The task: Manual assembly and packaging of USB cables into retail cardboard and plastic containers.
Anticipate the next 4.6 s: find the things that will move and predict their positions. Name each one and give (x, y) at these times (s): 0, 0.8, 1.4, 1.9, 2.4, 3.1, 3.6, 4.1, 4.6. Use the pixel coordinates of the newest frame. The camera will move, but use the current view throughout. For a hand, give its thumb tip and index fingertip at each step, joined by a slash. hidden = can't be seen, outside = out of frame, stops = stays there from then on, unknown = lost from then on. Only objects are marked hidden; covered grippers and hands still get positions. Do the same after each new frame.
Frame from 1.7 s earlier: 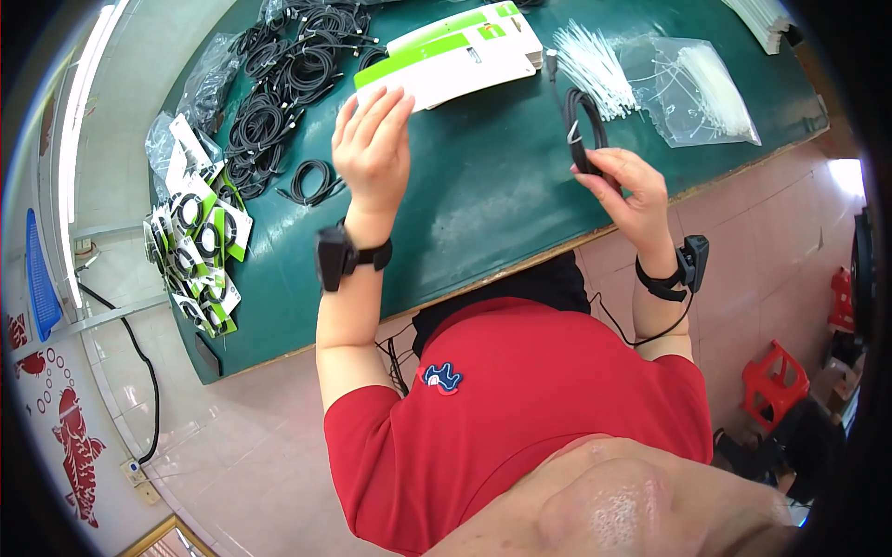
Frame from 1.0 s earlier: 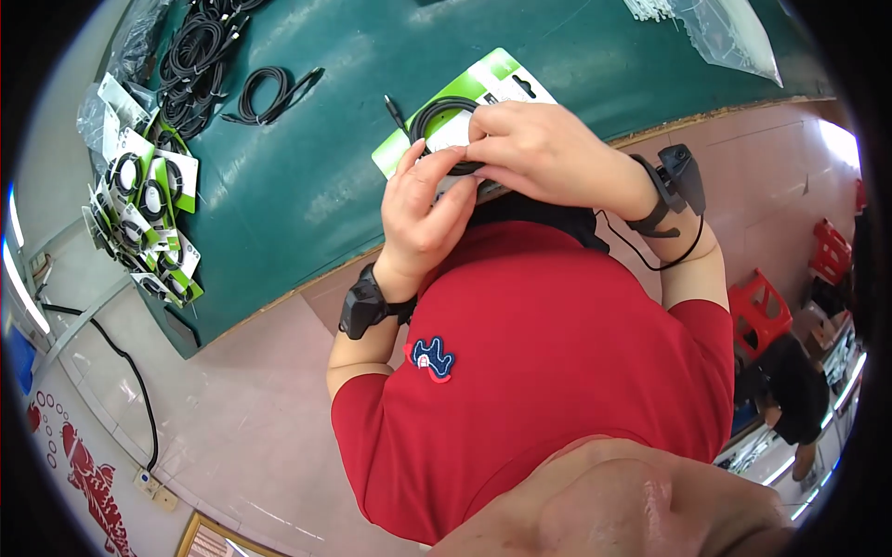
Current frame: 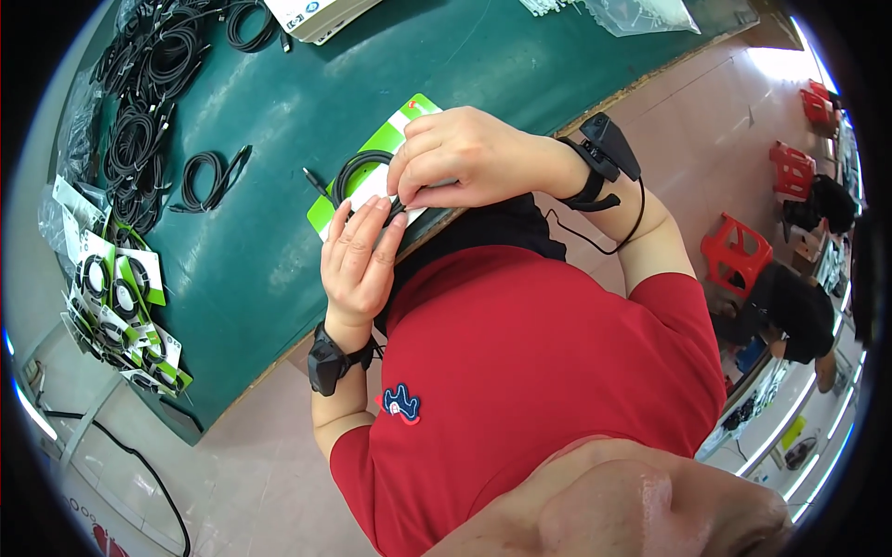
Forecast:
coiled black USB cable: (369, 187) (374, 184) (372, 180) (372, 179) (357, 167) hidden hidden hidden hidden
green and white packaging card: (386, 174) (399, 167) (396, 165) (386, 177) (384, 179) (417, 213) (440, 229) stops
white zip tie: hidden hidden (407, 92) (352, 170) (370, 195) (400, 121) (388, 162) (390, 163) hidden
left hand: (390, 233)/(399, 215) (383, 228)/(398, 212) (386, 224)/(396, 204) (404, 228)/(411, 206) (400, 224)/(409, 200) (365, 232)/(368, 208) (396, 224)/(407, 210) unknown
right hand: (415, 204)/(416, 195) (542, 10)/(548, 8) (485, 86)/(482, 71) (401, 174)/(402, 165) (386, 187)/(376, 183) (418, 59)/(400, 34) (384, 116)/(371, 100) (386, 116)/(373, 101) (394, 188)/(383, 178)

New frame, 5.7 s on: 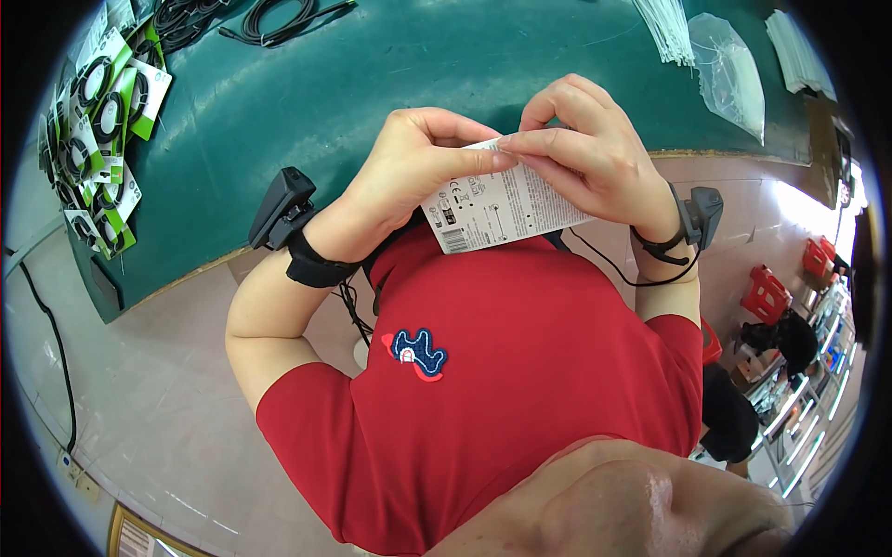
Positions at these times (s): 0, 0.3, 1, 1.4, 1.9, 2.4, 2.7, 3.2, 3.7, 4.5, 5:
coiled black USB cable: hidden hidden hidden hidden hidden (468, 173) (477, 175) (511, 171) hidden hidden (516, 181)
green and white packaging card: (509, 195) (507, 196) (486, 201) (481, 204) (479, 204) (507, 189) (509, 194) (521, 184) (522, 206) (533, 213) (539, 196)
white zip tie: (502, 142) (501, 142) hidden hidden hidden (478, 127) (477, 132) (506, 128) (534, 139) (520, 147) (494, 139)
left hand: (509, 161)/(502, 146) (504, 162)/(499, 147) (483, 169)/(477, 154) (472, 171)/(465, 156) (468, 181)/(463, 162) (463, 217)/(473, 214) (468, 217)/(485, 214) (471, 191)/(479, 177) (492, 184)/(487, 170) (497, 195)/(493, 178) (476, 203)/(488, 190)
right hand: (526, 156)/(513, 143) (528, 157)/(512, 144) (517, 166)/(489, 162) (505, 164)/(482, 162) (512, 171)/(497, 166) (507, 143)/(510, 133) (483, 146)/(488, 141) (513, 122)/(507, 103) (532, 146)/(522, 137) (517, 136)/(486, 120) (512, 114)/(485, 88)

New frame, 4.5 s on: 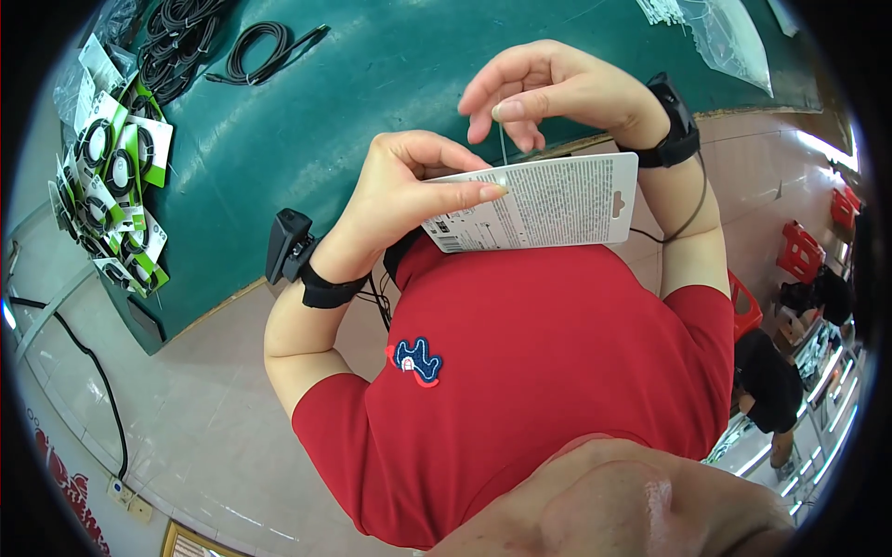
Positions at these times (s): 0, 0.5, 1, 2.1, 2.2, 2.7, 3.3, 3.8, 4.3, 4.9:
coiled black USB cable: hidden (504, 174) (501, 174) (508, 176) (507, 175) (474, 175) stops
green and white packaging card: (530, 203) (529, 186) (527, 186) (528, 188) (526, 191) (516, 200) stops
white zip tie: (503, 139) (482, 134) (491, 155) (499, 164) (502, 169) (508, 179) (504, 185) (503, 183) (502, 184) (506, 177)
left hand: (490, 191)/(485, 174) (469, 203)/(474, 189) (467, 202)/(473, 188) (474, 199)/(475, 189) (474, 204)/(478, 196) (471, 215)/(479, 209) stops
right hand: (497, 129)/(466, 118) (492, 107)/(466, 84) (498, 131)/(471, 116) (516, 141)/(509, 139) (520, 145)/(512, 142) (530, 163)/(520, 154) (531, 174)/(516, 157) (530, 173)/(517, 156) (528, 175)/(515, 158) (525, 168)/(513, 160)

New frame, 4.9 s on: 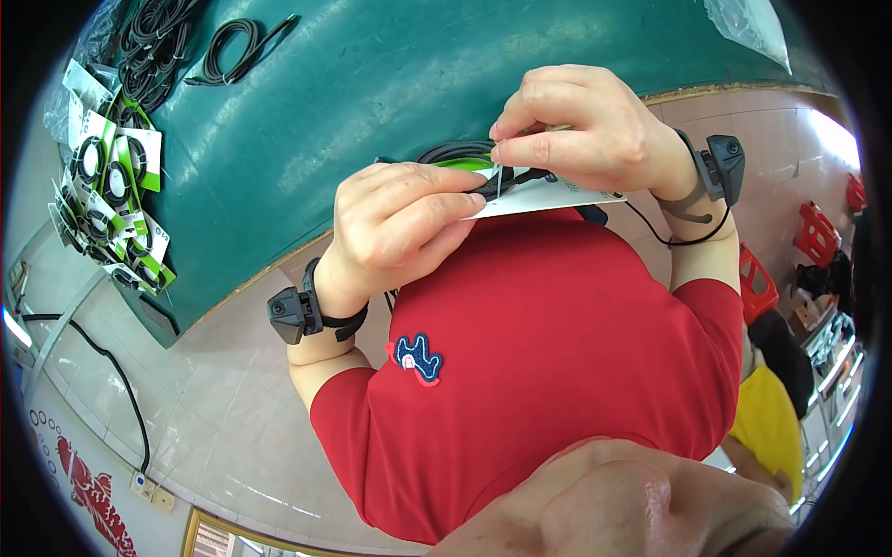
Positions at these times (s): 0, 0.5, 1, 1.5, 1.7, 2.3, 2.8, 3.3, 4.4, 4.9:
coiled black USB cable: (464, 162) (465, 163) (463, 161) (461, 158) (461, 155) (472, 163) hidden hidden (393, 98) (411, 79)
green and white packaging card: (509, 195) (510, 196) (509, 194) (506, 191) (505, 188) (511, 176) (504, 186) (479, 148) (459, 79) (456, 75)
white zip tie: (500, 170) (497, 178) (496, 177) (493, 176) (491, 176) (483, 176) (480, 179) (443, 127) (429, 116) (419, 102)
left hand: (459, 212)/(468, 205) (460, 212)/(469, 204) (460, 208)/(465, 203) (460, 204)/(465, 199) (462, 196)/(463, 193) (460, 185)/(458, 179) (461, 188)/(453, 181) (430, 161)/(421, 151) (417, 132)/(412, 132) (412, 121)/(398, 114)
right hand: (522, 158)/(507, 151) (520, 160)/(505, 155) (517, 157)/(501, 156) (514, 158)/(503, 152) (514, 162)/(500, 152) (502, 152)/(485, 150) (502, 158)/(481, 153) (533, 85)/(513, 76) (450, 143)/(433, 128) (448, 122)/(429, 118)

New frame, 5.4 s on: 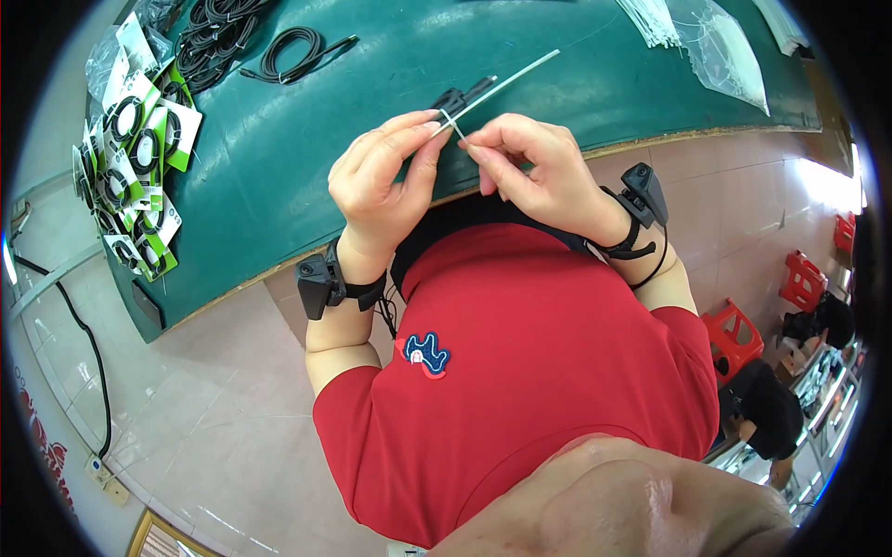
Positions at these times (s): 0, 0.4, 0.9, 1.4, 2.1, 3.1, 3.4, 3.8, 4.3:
coiled black USB cable: (450, 102) (463, 126) (460, 141) (465, 145) (465, 146) (468, 150) (473, 159) (481, 164) (476, 166)
green and white packaging card: (481, 99) (509, 134) (493, 135) (485, 133) (479, 136) (477, 151) (477, 163) stops
white zip tie: (454, 125) (488, 158) (491, 162) (514, 185) (513, 189) (495, 189) (490, 189) (490, 191) (483, 196)
left hand: (445, 137)/(436, 128) (467, 156)/(464, 150) (486, 188)/(487, 177) (480, 184)/(486, 176) (487, 181)/(487, 170) (484, 194)/(481, 184) (450, 160)/(440, 147) (445, 167)/(455, 144) (441, 169)/(458, 145)
right hand: (477, 153)/(466, 148) (508, 184)/(494, 176) (577, 142)/(568, 132) (535, 143)/(530, 128) (516, 177)/(513, 165) (500, 170)/(488, 150) (484, 142)/(471, 122) (489, 143)/(476, 126) (515, 182)/(500, 164)

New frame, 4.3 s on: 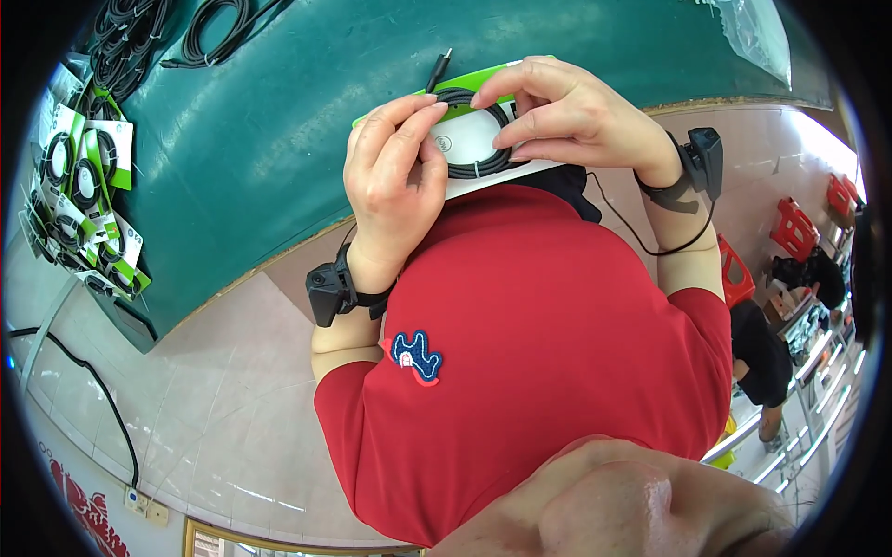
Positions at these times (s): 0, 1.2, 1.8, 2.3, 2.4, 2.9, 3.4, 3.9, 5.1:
white zip tie: (477, 170) (480, 177) (480, 184) (477, 183) (476, 182) (475, 184) (474, 185) (476, 185) (485, 186)
left hand: (422, 137)/(441, 108) (428, 146)/(450, 114) (431, 145)/(453, 120) (471, 194)/(460, 179) (471, 195)/(460, 180) (471, 189)/(465, 167) (440, 130)/(449, 112) (442, 125)/(452, 110) (440, 136)/(447, 111)
right hand: (516, 151)/(497, 131) (478, 94)/(451, 78) (490, 101)/(467, 84) (520, 165)/(507, 141) (521, 167)/(511, 144) (520, 173)/(513, 150) (515, 177)/(504, 146) (482, 118)/(473, 100) (507, 143)/(514, 114)

